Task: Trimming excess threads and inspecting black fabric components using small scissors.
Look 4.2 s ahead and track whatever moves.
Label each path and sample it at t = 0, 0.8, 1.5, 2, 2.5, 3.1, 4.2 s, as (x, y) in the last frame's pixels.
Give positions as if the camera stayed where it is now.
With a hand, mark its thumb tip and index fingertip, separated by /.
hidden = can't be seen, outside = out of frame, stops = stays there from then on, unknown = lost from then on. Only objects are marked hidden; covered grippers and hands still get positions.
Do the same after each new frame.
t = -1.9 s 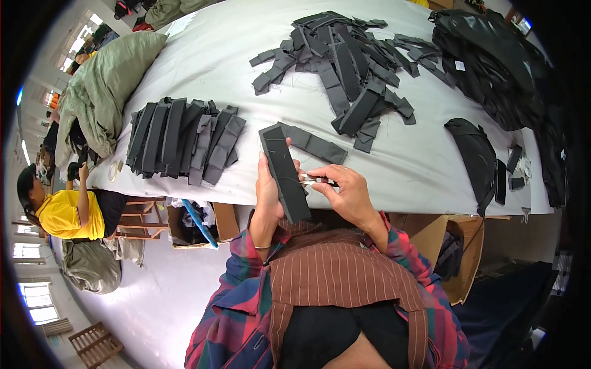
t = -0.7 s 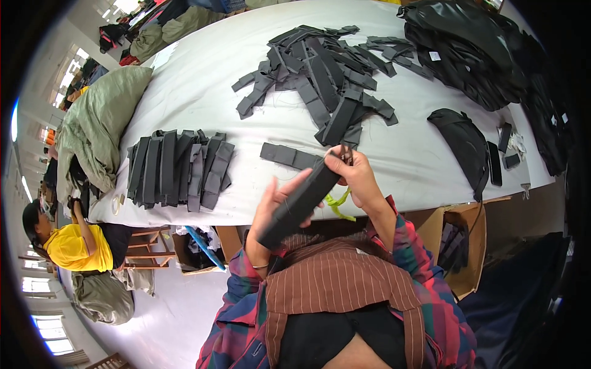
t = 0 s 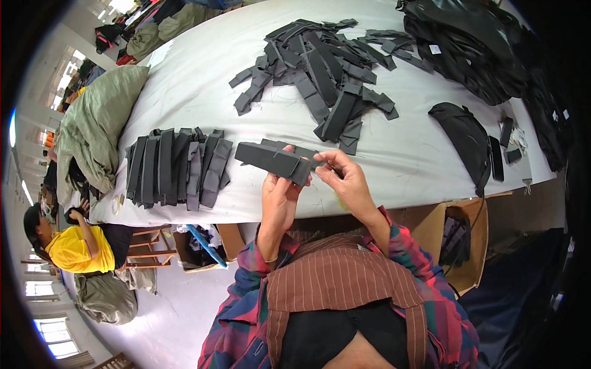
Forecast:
black padded fabric strap: (275, 162) (283, 165) (318, 200) (315, 205) (314, 208) (312, 207) (314, 219)
small thread snips with green cord: (331, 168) (334, 173) (348, 159) (325, 166) (332, 163) (334, 167) (326, 183)
left hand: (289, 169)/(287, 147) (293, 175)/(300, 156) (317, 173)/(326, 155) (309, 173)/(317, 168) (308, 176)/(317, 168) (304, 175)/(312, 163) (306, 192)/(308, 177)
right hand: (317, 167)/(315, 163) (328, 182)/(329, 173) (330, 160)/(328, 162) (332, 169)/(330, 160) (339, 164)/(336, 156) (341, 170)/(339, 161) (322, 185)/(319, 175)

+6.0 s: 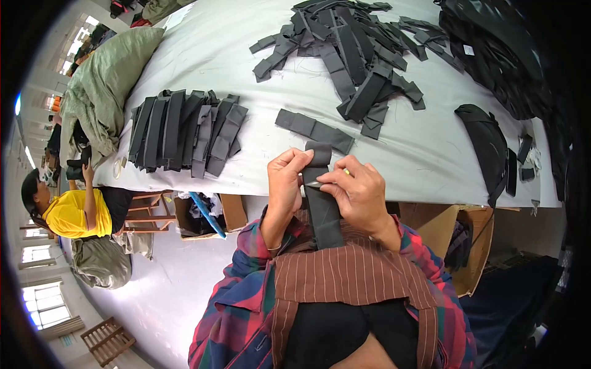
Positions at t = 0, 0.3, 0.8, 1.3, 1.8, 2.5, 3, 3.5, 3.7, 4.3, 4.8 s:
black padded fabric strap: (321, 198) (329, 197) (326, 200) (341, 182) (345, 155) (313, 139) (339, 165) (339, 161) (337, 161) (327, 143) (332, 146)
small thread snips with green cord: (319, 184) (352, 161) (368, 176) (376, 172) (378, 163) (375, 151) (373, 150) (377, 142) (374, 147) (350, 166) (350, 161)
left hand: (307, 149)/(305, 164) (324, 162)/(327, 163) (319, 176)/(335, 179) (348, 201)/(355, 170) (339, 162)/(329, 138) (313, 139)/(325, 135) (349, 181)/(348, 151) (345, 174)/(349, 149) (329, 146)/(345, 148) (310, 140)/(326, 143) (318, 144)/(333, 147)
right hand: (327, 190)/(325, 177) (335, 167)/(341, 155) (354, 181)/(356, 184) (355, 192)/(360, 174) (357, 175)/(356, 154) (354, 160)/(348, 136) (354, 146)/(358, 145) (359, 140)/(363, 144) (355, 145)/(356, 147) (346, 176)/(347, 159) (351, 164)/(354, 152)

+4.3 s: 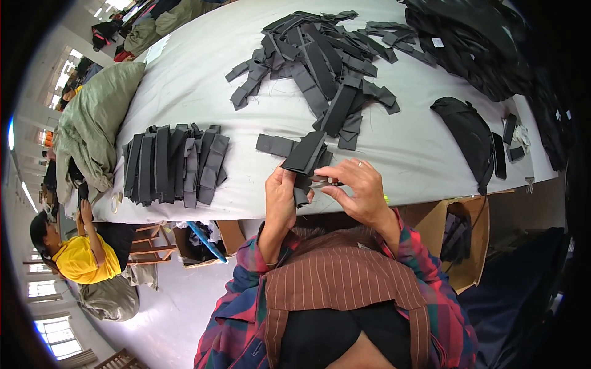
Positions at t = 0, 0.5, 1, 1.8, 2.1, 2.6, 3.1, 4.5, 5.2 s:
small thread snips with green cord: (327, 181) (326, 175) (339, 175) (323, 182) (352, 173) (333, 173) (333, 174) (346, 173) (325, 180)
left hand: (287, 161)/(303, 161) (294, 165)/(309, 164) (292, 164)/(315, 166) (300, 168)/(313, 165) (296, 164)/(315, 161) (310, 176)/(313, 161) (322, 182)/(314, 165) (306, 184)/(311, 161) (299, 172)/(307, 168)
right hand: (324, 190)/(323, 174) (328, 178)/(329, 167) (331, 181)/(331, 171) (331, 182)/(328, 174) (334, 176)/(338, 177) (332, 177)/(337, 169) (330, 177)/(336, 170) (346, 176)/(344, 166) (328, 184)/(332, 177)

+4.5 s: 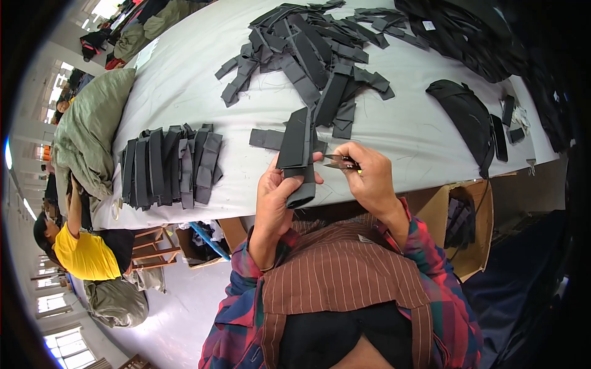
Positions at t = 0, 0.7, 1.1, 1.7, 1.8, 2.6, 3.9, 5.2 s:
black padded fabric strap: (298, 152) (301, 155) (306, 162) (307, 193) (307, 189) (301, 207) (302, 212) (306, 207)
small thread snips with green cord: (342, 162) (320, 171) (316, 186) (328, 177) (336, 162) (315, 219) (323, 214) (337, 198)
left hand: (301, 176)/(304, 152) (292, 164)/(300, 160) (295, 177)/(305, 163) (314, 200)/(320, 187) (307, 204)/(312, 194) (304, 214)/(305, 208) (302, 219)/(304, 217) (305, 216)/(307, 213)
right hand: (341, 166)/(339, 155) (323, 175)/(326, 168) (326, 189)/(325, 180) (320, 174)/(315, 164) (316, 164)/(319, 159) (322, 211)/(318, 210) (323, 217)/(319, 208) (319, 209)/(318, 192)

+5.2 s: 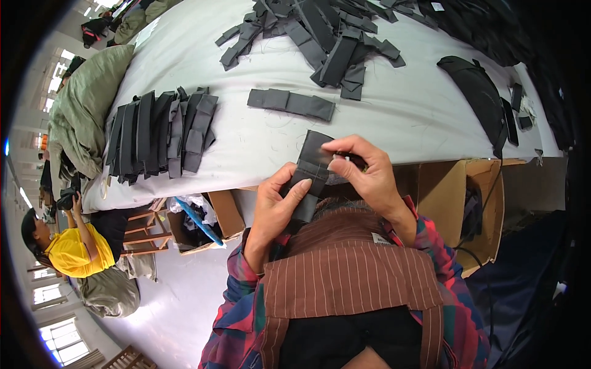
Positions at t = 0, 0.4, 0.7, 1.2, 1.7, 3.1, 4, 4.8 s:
black padded fabric strap: (310, 171) (306, 141) (308, 131) (296, 133) (294, 128) (294, 129) (301, 146) (275, 142)
small thread snips with green cord: (349, 158) (349, 168) (335, 182) (316, 170) (337, 167) (335, 166) (341, 156) (342, 152)
left hand: (309, 181)/(311, 179) (304, 169)/(300, 159) (313, 152)/(307, 138) (307, 154)/(298, 141) (313, 157)/(298, 143) (295, 132)/(291, 123) (294, 143)/(295, 132) (294, 155)/(281, 135)
right hand: (326, 170)/(326, 150) (335, 159)/(331, 153) (335, 170)/(317, 166) (316, 178)/(314, 163) (320, 171)/(324, 175) (325, 172)/(332, 165) (342, 163)/(343, 152) (338, 157)/(337, 146)

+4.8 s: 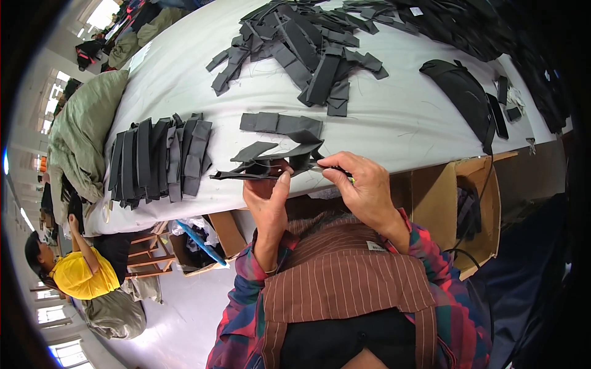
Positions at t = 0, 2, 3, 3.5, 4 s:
black padded fabric strap: (268, 163) (268, 164) (280, 160) (289, 156) (291, 153)
small thread snips with green cord: (331, 168) (323, 159) (341, 161) (341, 156) (343, 163)
left hand: (286, 174)/(272, 157) (288, 179)/(268, 149) (250, 165)/(256, 143) (295, 178)/(286, 149) (309, 187)/(288, 150)

